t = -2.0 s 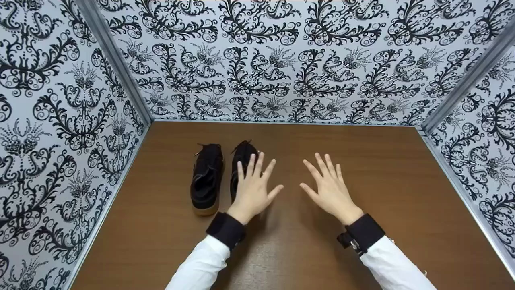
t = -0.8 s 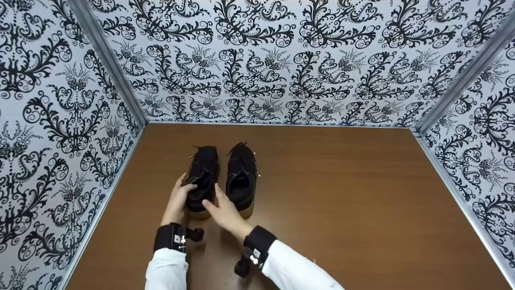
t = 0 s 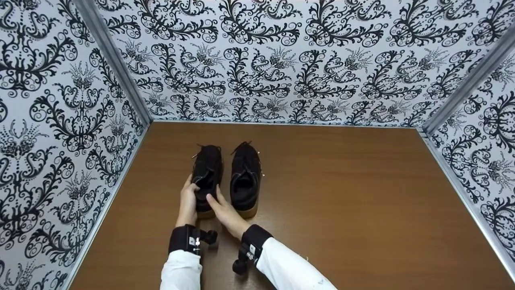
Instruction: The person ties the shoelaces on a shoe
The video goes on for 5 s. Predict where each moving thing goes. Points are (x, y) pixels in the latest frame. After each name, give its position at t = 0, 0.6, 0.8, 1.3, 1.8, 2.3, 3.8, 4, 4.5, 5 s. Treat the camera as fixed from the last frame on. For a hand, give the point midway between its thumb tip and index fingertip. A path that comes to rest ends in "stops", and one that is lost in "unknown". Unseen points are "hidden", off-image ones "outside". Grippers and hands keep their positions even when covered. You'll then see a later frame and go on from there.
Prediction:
black shoe with tan sole: (207, 180) (208, 172) (217, 164) (244, 152) (280, 160) (300, 184) (293, 235) stops
black shoelace: (208, 166) (208, 158) (217, 153) (247, 139) (284, 147) (302, 170) (298, 224) (298, 224) (299, 224) (307, 214)
left hand: (197, 182) (197, 176) (205, 169) (233, 155) (268, 166) (287, 191) (282, 243) (283, 242) (285, 233) (300, 225)
right hand: (214, 191) (216, 185) (225, 180) (252, 167) (292, 181) (311, 208) (308, 262) (308, 261) (315, 249) (309, 221)

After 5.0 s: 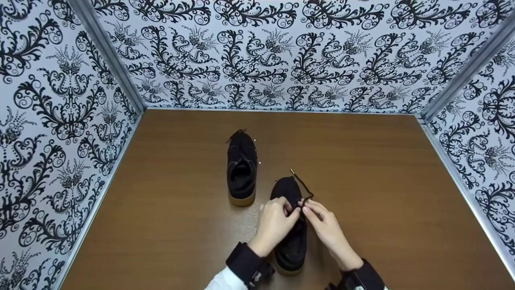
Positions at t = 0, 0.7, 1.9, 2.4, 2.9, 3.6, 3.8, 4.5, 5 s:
black shoelace: (303, 201) (296, 201) (305, 186) (305, 191) (298, 194) (292, 191) (290, 192) (286, 200) (286, 201)
left hand: (295, 212) (291, 205) (310, 185) (312, 185) (295, 182) (290, 174) (284, 174) (264, 200) (261, 210)
right hand: (304, 208) (298, 203) (296, 207) (294, 204) (292, 204) (293, 201) stops

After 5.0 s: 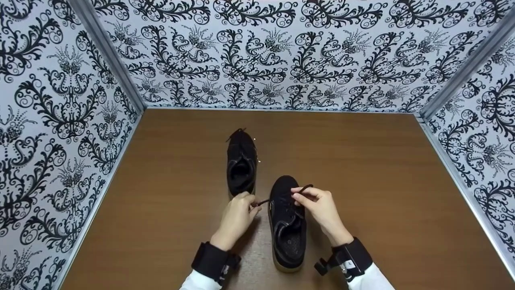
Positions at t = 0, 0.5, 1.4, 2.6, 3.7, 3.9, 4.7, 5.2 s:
left hand: (261, 208) (259, 215) (272, 211) (296, 224) (289, 205) (293, 210) (282, 210) (250, 208)
right hand: (294, 196) (293, 197) (297, 194) (297, 197) (297, 197) (298, 197) (300, 197) (305, 198)

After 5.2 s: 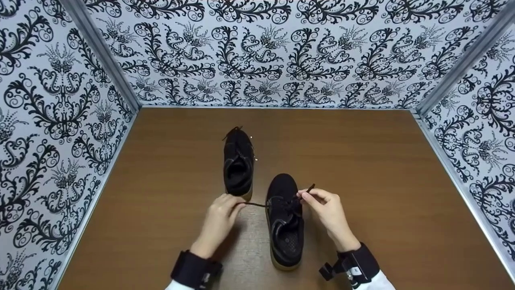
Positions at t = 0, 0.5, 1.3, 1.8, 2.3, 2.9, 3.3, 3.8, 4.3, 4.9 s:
black shoelace: (286, 206) (285, 209) (286, 214) (286, 214) (285, 214) (286, 212) (288, 210) (290, 207) (293, 203) (294, 193)
left hand: (247, 206) (223, 209) (206, 217) (213, 222) (223, 231) (261, 219) (278, 213) (281, 209) (291, 208) (298, 206)
right hand: (302, 196) (310, 202) (318, 215) (318, 215) (315, 212) (306, 205) (300, 200) (298, 197) (296, 196) (291, 195)

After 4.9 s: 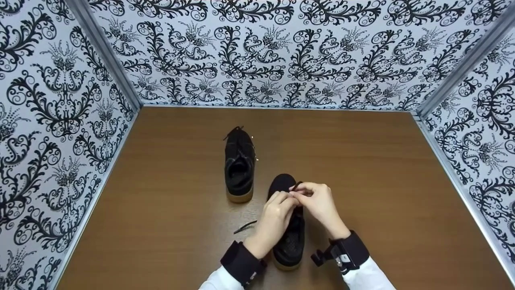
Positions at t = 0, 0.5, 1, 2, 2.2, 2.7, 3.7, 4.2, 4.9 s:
black shoelace: (295, 193) (296, 198) (293, 198) (294, 201) (294, 201) (288, 201) (282, 207) (283, 208) (287, 207)
left hand: (300, 206) (298, 204) (296, 201) (296, 202) (295, 201) (285, 199) (258, 212) (268, 212) (284, 208)
right hand: (293, 195) (293, 193) (291, 194) (294, 206) stops

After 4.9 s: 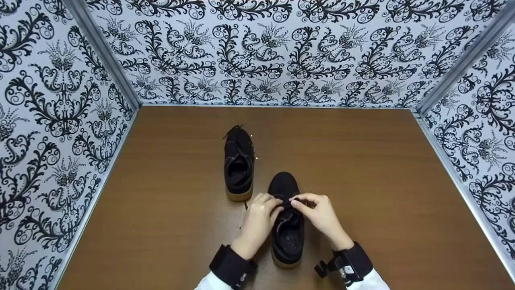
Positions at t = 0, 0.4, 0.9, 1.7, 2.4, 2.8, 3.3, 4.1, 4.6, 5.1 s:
left hand: (284, 206) (287, 202) (293, 199) (289, 193) (295, 201) (297, 201) stops

